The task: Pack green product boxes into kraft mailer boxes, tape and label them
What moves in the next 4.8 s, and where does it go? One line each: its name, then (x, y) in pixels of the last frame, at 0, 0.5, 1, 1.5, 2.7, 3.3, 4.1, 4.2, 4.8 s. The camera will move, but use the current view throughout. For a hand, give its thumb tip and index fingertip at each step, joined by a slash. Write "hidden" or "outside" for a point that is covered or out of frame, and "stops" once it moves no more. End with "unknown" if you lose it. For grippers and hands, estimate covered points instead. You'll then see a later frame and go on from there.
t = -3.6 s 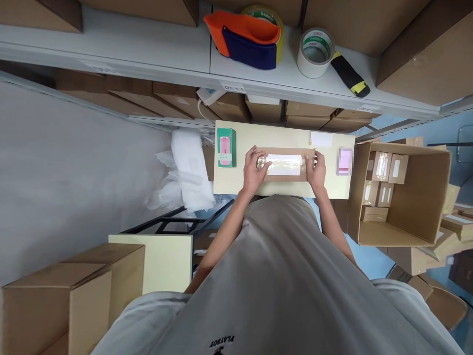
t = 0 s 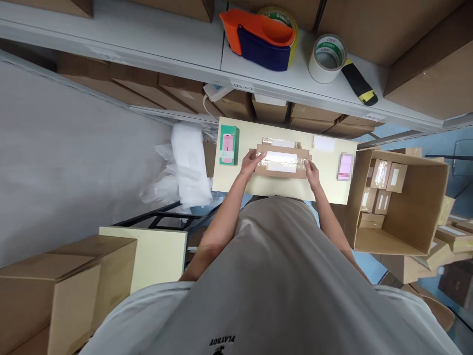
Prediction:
orange and blue tape dispenser: (261, 39) (261, 39) (261, 39) (261, 39) (265, 37) (266, 147) (276, 171) (274, 173) (274, 181)
left hand: (266, 154)/(260, 150) (271, 153)/(267, 141) (270, 152)/(266, 142) (269, 126)/(263, 104) (249, 91)/(254, 74) (265, 173)/(261, 165) (254, 168)/(257, 156) (255, 166)/(259, 157) (263, 179)/(262, 175)
right hand: (306, 160)/(305, 159) (296, 159)/(299, 147) (296, 159)/(298, 147) (298, 133)/(302, 113) (272, 56)/(275, 34) (264, 166)/(264, 157) (269, 185)/(270, 180) (268, 186)/(270, 180) (274, 199)/(275, 187)

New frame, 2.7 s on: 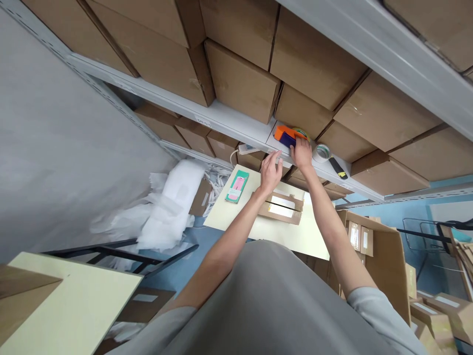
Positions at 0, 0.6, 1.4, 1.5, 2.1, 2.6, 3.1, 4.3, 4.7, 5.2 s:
orange and blue tape dispenser: (290, 137) (283, 190) (284, 209) (282, 210) (285, 214) (282, 216) (281, 218) (286, 202) (286, 203) (290, 208)
left hand: (282, 158)/(283, 151) (280, 207)/(276, 201) (276, 201)/(276, 195) (278, 199)/(278, 195) (284, 207)/(280, 207) (278, 208)/(272, 211) (276, 207)/(271, 210) (261, 198)/(258, 202) (264, 198)/(260, 204) (264, 201)/(262, 204)
right hand: (292, 145)/(294, 137) (281, 201)/(278, 197) (279, 218)/(276, 218) (278, 219)/(276, 217) (281, 231)/(280, 223) (279, 231)/(282, 229) (278, 225)/(284, 230) (283, 207)/(296, 212) (283, 208)/(295, 212) (284, 212)/(293, 215)

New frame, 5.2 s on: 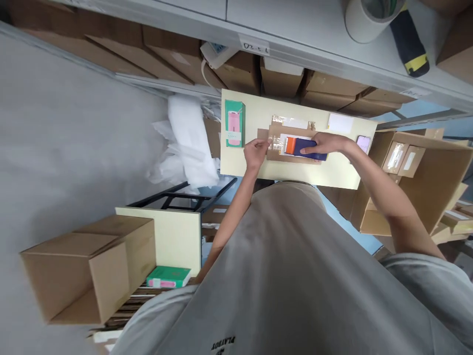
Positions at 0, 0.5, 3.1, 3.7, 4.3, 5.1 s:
small kraft cardboard box: (289, 144) (289, 144) (288, 145) (293, 134) (290, 144) (290, 143)
orange and blue tape dispenser: (305, 148) (306, 150) (335, 158) stops
left hand: (270, 140)/(268, 144) (270, 143)/(267, 143) (270, 141)/(265, 137) (261, 148)/(259, 140) (261, 139)/(262, 130) (251, 151)/(250, 141)
right hand: (296, 155)/(310, 156) (296, 157)/(307, 154) (313, 147)/(315, 138) (320, 157)/(319, 150) (321, 149)/(317, 145) (324, 156)/(320, 156)

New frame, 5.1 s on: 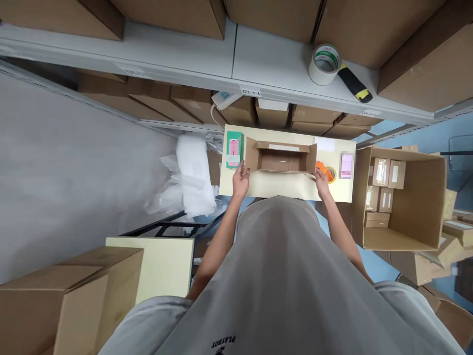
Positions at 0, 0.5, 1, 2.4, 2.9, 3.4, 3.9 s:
small kraft cardboard box: (282, 160) (282, 159) (281, 159) (279, 160) (257, 190) (164, 291) outside
left hand: (248, 169)/(247, 162) (272, 166)/(275, 167) (273, 177)/(278, 176) (240, 168)/(239, 169) (216, 213)/(216, 215) (144, 331)/(147, 328) outside
right hand: (313, 168)/(310, 170) (291, 161)/(286, 158) (288, 141)/(285, 139) (317, 165)/(316, 166) (296, 178)/(296, 178) (197, 262)/(207, 249) (114, 330)/(133, 307)

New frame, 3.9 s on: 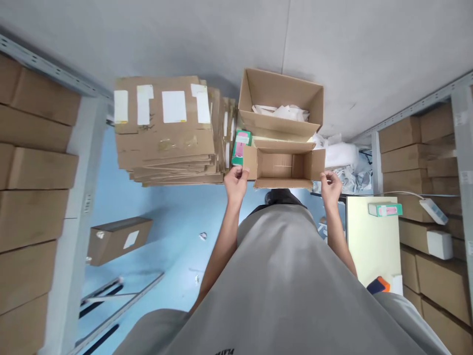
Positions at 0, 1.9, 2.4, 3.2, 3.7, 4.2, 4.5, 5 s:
small kraft cardboard box: (284, 165) (276, 141) (277, 142) (274, 147) (275, 144) (276, 142) (277, 142) (274, 144)
bunch of white foam strips: hidden (285, 129) (289, 125) (283, 147) (276, 154) stops
bunch of white foam strips: hidden hidden hidden hidden hidden (274, 121) (277, 109) (273, 136)
left hand: (248, 169)/(245, 170) (261, 126)/(261, 119) (261, 126)/(262, 116) (262, 127)/(263, 115) (262, 126)/(262, 115) (261, 127)/(261, 116) (262, 126)/(261, 115) (249, 129)/(244, 112)
right hand: (322, 174)/(321, 175) (291, 126)/(290, 120) (295, 116)/(295, 116) (286, 148)/(286, 147) (285, 117)/(285, 119) (283, 126)/(280, 125) (285, 109)/(285, 111) (286, 142)/(287, 138)

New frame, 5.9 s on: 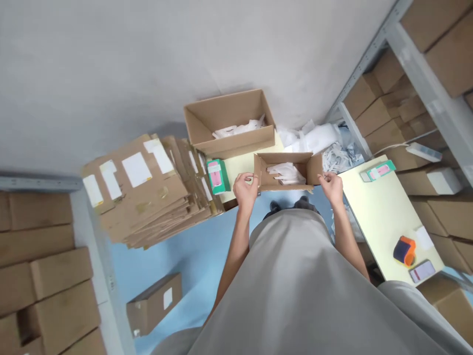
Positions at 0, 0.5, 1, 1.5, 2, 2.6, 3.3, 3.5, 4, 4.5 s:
small kraft cardboard box: (287, 173) (377, 197) (407, 215) (409, 215) (421, 217) (407, 217) (388, 213) (388, 213) (398, 216) (386, 196)
green and pink product box: (378, 171) (378, 171) (378, 171) (374, 169) (411, 165) (408, 216) (386, 212) (389, 214) (400, 215) (386, 195)
bunch of white foam strips: (288, 177) (367, 199) (397, 215) (401, 217) (401, 217) hidden hidden hidden hidden hidden
bunch of white foam strips: (284, 171) (376, 193) (405, 210) (405, 211) (405, 211) hidden hidden hidden hidden hidden
left hand: (253, 177)/(254, 177) (355, 181)/(354, 182) (385, 191)/(383, 191) (369, 180)/(365, 169) (401, 180)/(400, 167) (394, 204)/(409, 205) (383, 204)/(384, 205) (390, 203)/(389, 205) (390, 192)/(389, 192) (367, 178)/(366, 180)
right hand: (317, 175)/(320, 179) (398, 217)/(396, 225) (418, 237)/(413, 245) (423, 241)/(420, 246) (434, 239)/(422, 242) (411, 234)/(425, 228) (389, 220)/(387, 217) (395, 223)/(391, 220) (416, 242)/(416, 246) (410, 214)/(409, 219)

